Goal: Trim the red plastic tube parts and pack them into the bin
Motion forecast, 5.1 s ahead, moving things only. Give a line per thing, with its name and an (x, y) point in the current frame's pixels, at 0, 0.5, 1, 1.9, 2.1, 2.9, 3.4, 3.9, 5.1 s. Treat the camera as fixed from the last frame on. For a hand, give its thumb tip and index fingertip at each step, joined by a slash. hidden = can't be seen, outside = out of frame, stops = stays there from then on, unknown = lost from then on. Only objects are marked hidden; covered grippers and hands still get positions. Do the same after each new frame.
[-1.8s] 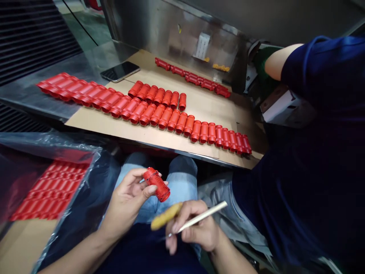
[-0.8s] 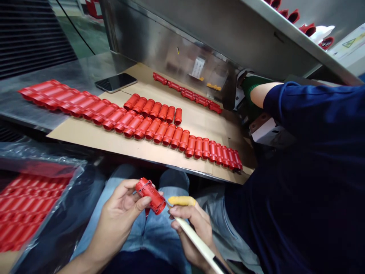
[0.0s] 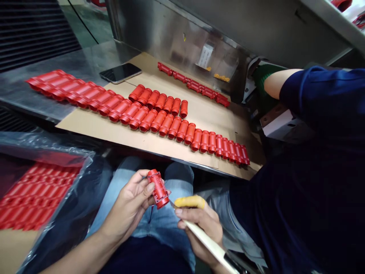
cream utility knife: (208, 243) (205, 248) (206, 241) (210, 212) (202, 216) (189, 215) (191, 219) (191, 219) (201, 240)
red plastic tube part: (158, 189) (158, 194) (157, 195) (158, 188) (162, 186) (160, 184) (160, 186) (163, 191) (151, 194)
left hand: (158, 181)/(154, 175) (158, 185)/(158, 178) (157, 187)/(158, 179) (159, 177)/(159, 173) (160, 182)/(157, 178) (163, 188)/(159, 185) (162, 189)/(158, 186) (164, 189)/(160, 186) (160, 194)/(157, 187)
right hand: (179, 222)/(176, 213) (172, 229)/(167, 223) (174, 228)/(169, 223) (193, 188)/(190, 183) (181, 194)/(178, 188) (173, 196)/(168, 189) (173, 198)/(168, 191) (176, 200)/(171, 194) (178, 212)/(174, 200)

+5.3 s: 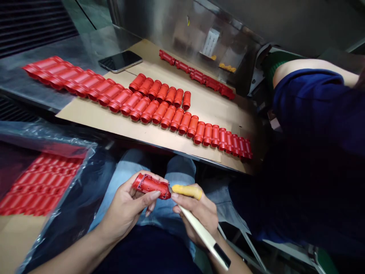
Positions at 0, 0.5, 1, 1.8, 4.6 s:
cream utility knife: (202, 232) (204, 231) (193, 242) (201, 237) (221, 184)
red plastic tube part: (152, 186) (150, 188) (156, 185) (151, 189) (192, 104)
red plastic tube part: (167, 58) (167, 58) (167, 58) (167, 58) (167, 134)
left hand: (162, 187)/(159, 181) (161, 190)/(155, 181) (163, 179)/(155, 190) (161, 195)/(153, 181) (185, 116)/(189, 115)
right hand: (178, 208)/(172, 196) (178, 206)/(174, 198) (176, 209)/(165, 204) (178, 208)/(174, 196) (201, 171)/(194, 172)

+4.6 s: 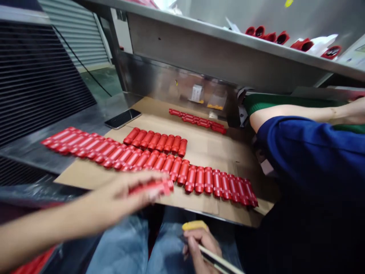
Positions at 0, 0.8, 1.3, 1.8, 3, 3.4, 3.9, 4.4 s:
cream utility knife: (217, 259) outside outside outside outside outside outside outside
red plastic tube part: (154, 189) outside outside outside outside outside outside outside
left hand: (161, 180)/(170, 173) outside/(130, 268) (131, 261)/(136, 233) (132, 257)/(137, 237) (137, 253)/(146, 234) (144, 257)/(159, 246) (146, 257)/(160, 247) (138, 253)/(144, 240)
right hand: (191, 237)/(184, 238) outside outside outside outside outside outside outside

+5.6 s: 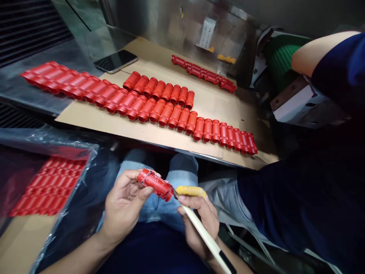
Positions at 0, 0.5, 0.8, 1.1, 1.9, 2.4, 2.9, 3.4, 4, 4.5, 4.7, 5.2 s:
cream utility knife: (205, 236) (204, 232) (215, 222) (199, 232) (198, 236) (213, 221) (211, 240) (212, 246) (206, 253) (202, 233) (201, 233) (222, 196)
red plastic tube part: (156, 184) (158, 186) (158, 183) (160, 188) (159, 191) (162, 195) (157, 189) (156, 189) (157, 190) (160, 194) (160, 194) (160, 203)
left hand: (152, 185)/(148, 179) (157, 181)/(152, 175) (156, 184)/(152, 176) (159, 190)/(156, 184) (160, 195)/(156, 190) (159, 195)/(155, 188) (152, 191)/(147, 182) (152, 192)/(146, 182) (153, 190)/(150, 181) (160, 196)/(157, 192) (161, 196)/(158, 192) (158, 192)/(164, 178)
right hand: (182, 207)/(179, 201) (178, 207)/(174, 202) (182, 224)/(181, 217) (176, 206)/(171, 198) (173, 207)/(168, 200) (189, 199)/(185, 192) (186, 213)/(181, 206) (184, 214)/(180, 209) (183, 216)/(177, 212) (174, 207)/(169, 202) (174, 206)/(170, 201) (194, 183)/(190, 183)

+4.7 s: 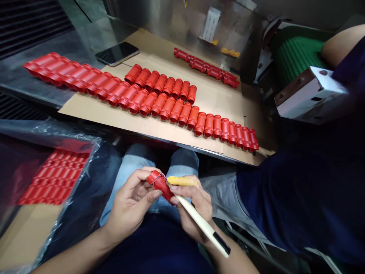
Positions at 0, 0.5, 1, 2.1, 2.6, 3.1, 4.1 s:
cream utility knife: (201, 222) (222, 189) (201, 187) (198, 224) (188, 233) (199, 224) (205, 223)
red plastic tube part: (161, 186) (161, 194) (148, 177) (147, 181) (152, 178) (150, 182) (152, 179)
left hand: (162, 188)/(159, 184) (159, 183)/(165, 171) (154, 185)/(156, 171) (152, 183)/(150, 175) (157, 174)/(153, 183) (156, 187)/(151, 174) (154, 178)/(154, 163)
right hand: (175, 197)/(171, 192) (195, 176)/(191, 176) (171, 180)/(172, 187) (176, 197)/(170, 189) (172, 207)/(162, 201) (179, 198)/(174, 187) (178, 210)/(173, 202)

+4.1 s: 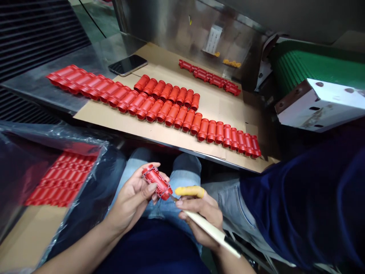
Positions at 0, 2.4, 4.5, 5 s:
cream utility knife: (209, 228) (219, 215) hidden (226, 181)
red plastic tube part: (157, 182) (155, 183) (202, 104) (202, 104)
red plastic tube part: (186, 65) (186, 65) (189, 59) (182, 172)
left hand: (159, 181)/(159, 167) (159, 172)/(168, 168) (198, 61)/(194, 62) (183, 174)/(186, 171)

